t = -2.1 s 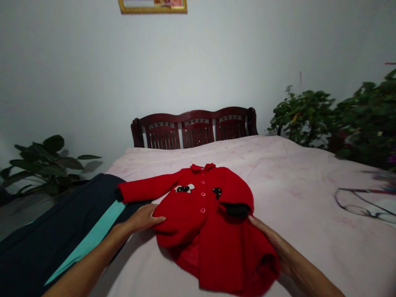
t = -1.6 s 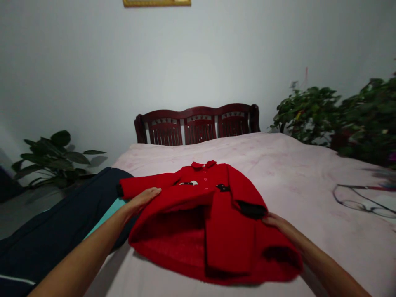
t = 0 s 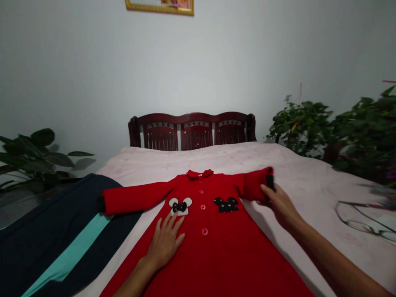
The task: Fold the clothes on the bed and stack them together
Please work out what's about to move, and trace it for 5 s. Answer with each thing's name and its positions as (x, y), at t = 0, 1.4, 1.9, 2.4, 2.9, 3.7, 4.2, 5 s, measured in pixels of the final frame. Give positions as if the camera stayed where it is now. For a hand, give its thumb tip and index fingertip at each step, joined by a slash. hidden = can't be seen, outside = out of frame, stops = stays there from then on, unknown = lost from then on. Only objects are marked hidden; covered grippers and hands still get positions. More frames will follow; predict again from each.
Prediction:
red child's coat: (205, 231) (202, 226) (202, 221) (203, 222) (202, 222) (204, 228) (205, 239) (208, 256)
left hand: (182, 233)/(183, 217) (180, 232)/(183, 217) (180, 232)/(183, 217) (177, 227)/(179, 215) (139, 202)/(141, 208) (202, 204)/(198, 189) (155, 230)/(147, 225) (143, 281)/(157, 251)
right hand: (261, 185)/(261, 184) (206, 182)/(207, 180) (206, 186)/(210, 188) (199, 188)/(200, 179) (199, 196)/(201, 198) (213, 215)/(207, 214) (262, 245)/(251, 233) (271, 270)/(254, 242)

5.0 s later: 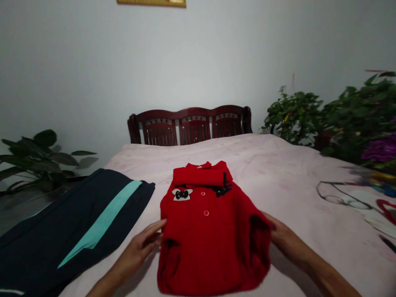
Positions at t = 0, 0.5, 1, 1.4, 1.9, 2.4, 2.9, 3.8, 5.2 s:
red child's coat: (207, 224) (204, 218) (204, 223) (202, 198) (202, 206) (202, 168) (204, 215) (204, 216) (245, 183)
left hand: (157, 244)/(166, 224) (175, 236)/(184, 224) (157, 248)/(161, 247) (176, 185)/(177, 186) (177, 190)/(173, 194) (165, 189)/(164, 176) (154, 211)/(167, 208) (170, 212)/(170, 213) (177, 245)/(180, 239)
right hand: (257, 230)/(244, 213) (236, 235)/(222, 221) (259, 253)/(240, 239) (232, 181)/(229, 184) (227, 186)/(237, 183) (238, 181)/(240, 172) (246, 197)/(239, 188) (249, 228)/(244, 229) (259, 181)/(256, 178)

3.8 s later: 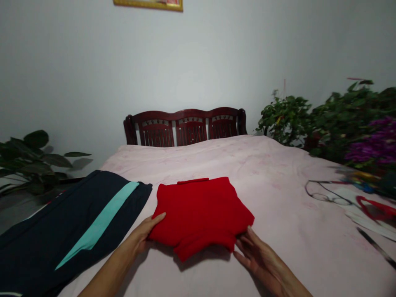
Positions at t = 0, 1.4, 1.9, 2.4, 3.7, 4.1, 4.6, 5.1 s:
red child's coat: (201, 214) (240, 182) (267, 173) (271, 175) stops
left hand: (168, 212)/(168, 213) (176, 243)/(178, 238) unknown
right hand: (244, 225)/(239, 227) (253, 181)/(250, 177) (278, 178)/(278, 178) (251, 192)/(255, 193) (219, 215)/(218, 206) stops

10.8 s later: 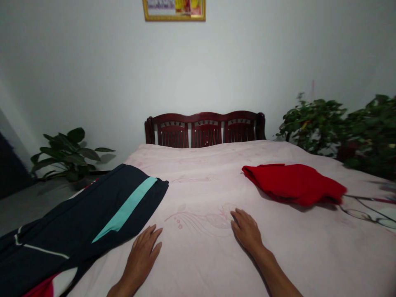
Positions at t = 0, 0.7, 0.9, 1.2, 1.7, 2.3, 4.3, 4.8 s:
navy jacket with teal panels: (85, 223) (85, 223) (85, 223) (85, 223) (85, 223) (85, 223) (184, 242) (176, 238)
left hand: (157, 241)/(161, 230) (157, 241)/(161, 229) (157, 242)/(161, 229) (157, 242)/(160, 230) (157, 242)/(160, 230) (157, 241)/(160, 230) (135, 230)/(131, 211) (145, 206)/(147, 205)

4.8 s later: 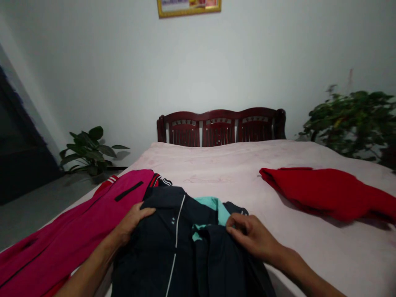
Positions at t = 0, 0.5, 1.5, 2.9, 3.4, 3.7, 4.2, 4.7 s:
navy jacket with teal panels: (189, 246) (198, 206) (209, 213) (218, 243) (219, 232) (220, 231) (216, 229) (219, 225)
left hand: (157, 209)/(158, 206) (154, 206)/(153, 195) (148, 235)/(155, 234) (171, 188)/(167, 195) (179, 172)/(178, 168) (177, 169)/(175, 171) (180, 192)/(176, 192) (177, 184)/(175, 176)

